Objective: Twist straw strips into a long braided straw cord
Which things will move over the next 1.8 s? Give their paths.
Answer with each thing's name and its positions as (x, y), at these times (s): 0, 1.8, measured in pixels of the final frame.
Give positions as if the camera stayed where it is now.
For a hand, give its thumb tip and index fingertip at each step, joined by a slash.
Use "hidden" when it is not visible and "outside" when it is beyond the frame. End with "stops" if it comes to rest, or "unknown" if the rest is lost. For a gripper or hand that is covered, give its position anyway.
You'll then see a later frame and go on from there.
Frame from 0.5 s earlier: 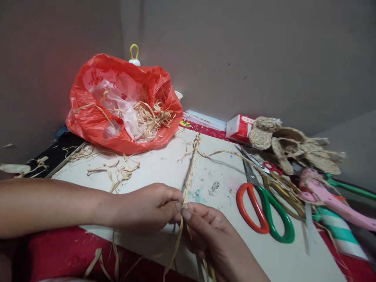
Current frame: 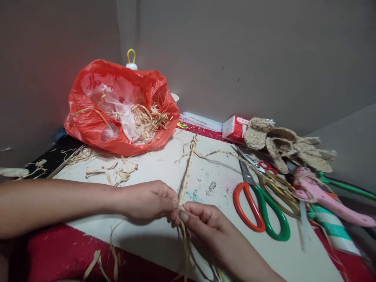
left hand: (183, 207)/(176, 225) (196, 209)/(179, 219)
right hand: (179, 210)/(174, 224) (213, 199)/(199, 212)

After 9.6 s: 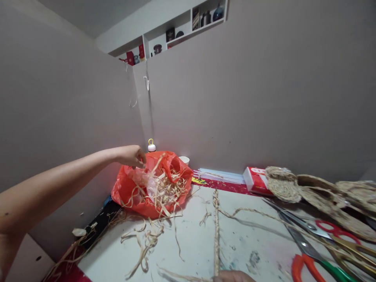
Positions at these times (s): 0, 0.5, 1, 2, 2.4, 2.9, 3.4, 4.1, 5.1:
loose straw strip: hidden (159, 174) (153, 243) (167, 265) (163, 260) (165, 264) outside outside hidden
left hand: (144, 166)/(145, 166) (160, 169)/(159, 171) (153, 231)/(161, 244) (200, 245)/(188, 235) (199, 246)/(196, 242) (205, 242)/(197, 244) (210, 257)/(202, 265) (212, 271)/outside outside

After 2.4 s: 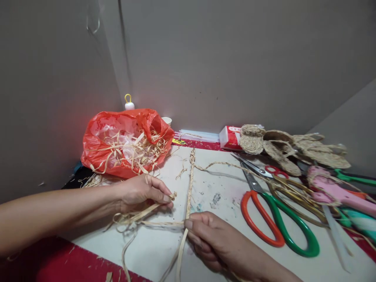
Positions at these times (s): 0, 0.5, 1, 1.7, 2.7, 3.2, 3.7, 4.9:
loose straw strip: (136, 219) (136, 224) (145, 246) (151, 253) hidden hidden hidden hidden
left hand: (173, 200)/(170, 196) (179, 198)/(171, 200) (183, 210)/(174, 215) (182, 218)/(182, 231) (176, 231)/(178, 245) (193, 242)/(188, 241) (195, 259)/(200, 257) (185, 229)/(183, 244)
right hand: (181, 221)/(203, 243) (182, 220)/(202, 243) (182, 218)/(202, 245) (181, 220)/(191, 246) (177, 223)/(186, 247) (179, 221)/(197, 252) (179, 219)/(183, 242) (177, 218)/(185, 244)

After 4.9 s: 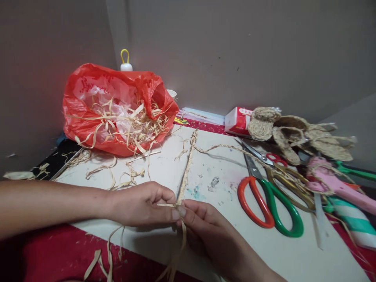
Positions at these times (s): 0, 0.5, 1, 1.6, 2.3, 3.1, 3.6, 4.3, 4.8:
left hand: (185, 214)/(179, 227) (179, 203)/(170, 220) (180, 201)/(172, 219) (188, 213)/(174, 220) (179, 207)/(175, 222) (189, 214)/(178, 224) (182, 203)/(173, 220) (173, 211)/(163, 221) unknown
right hand: (176, 203)/(181, 227) (176, 200)/(178, 225) (176, 203)/(175, 222) (174, 206)/(185, 226) (183, 213)/(193, 233) (171, 257)/(157, 250) (178, 195)/(171, 208) (173, 204)/(188, 228) (168, 206)/(162, 228)

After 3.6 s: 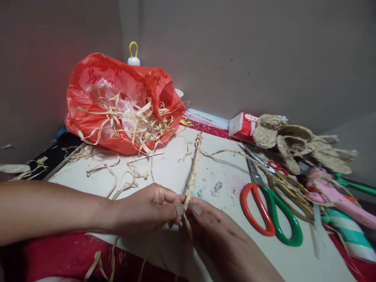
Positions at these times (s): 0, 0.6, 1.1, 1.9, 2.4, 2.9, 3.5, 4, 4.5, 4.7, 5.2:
left hand: (193, 209)/(181, 226) (180, 216)/(169, 226) unknown
right hand: (188, 200)/(177, 213) (180, 209)/(194, 234) (177, 211)/(168, 234) (176, 215)/(177, 230) (175, 216)/(183, 236) (175, 221)/(177, 239) (175, 229)/(183, 254) (176, 257)/(165, 251) (225, 196)/(213, 196) (235, 180)/(236, 167) (177, 212)/(168, 227)

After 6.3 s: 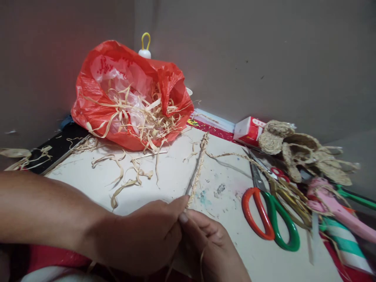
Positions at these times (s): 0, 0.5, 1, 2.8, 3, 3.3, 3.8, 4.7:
braided straw cord: (197, 174) (197, 174) (194, 175) (186, 176) (184, 173) (187, 177) (186, 174) (201, 145)
left hand: (187, 226)/(195, 222) (182, 211)/(184, 214) (176, 216)/(169, 225) (182, 211)/(172, 223) (182, 207)/(172, 220) (186, 213)/(171, 227) (178, 217)/(171, 227) (180, 177)/(168, 183)
right hand: (183, 209)/(173, 228) (183, 211)/(182, 232) (183, 219)/(187, 241) unknown

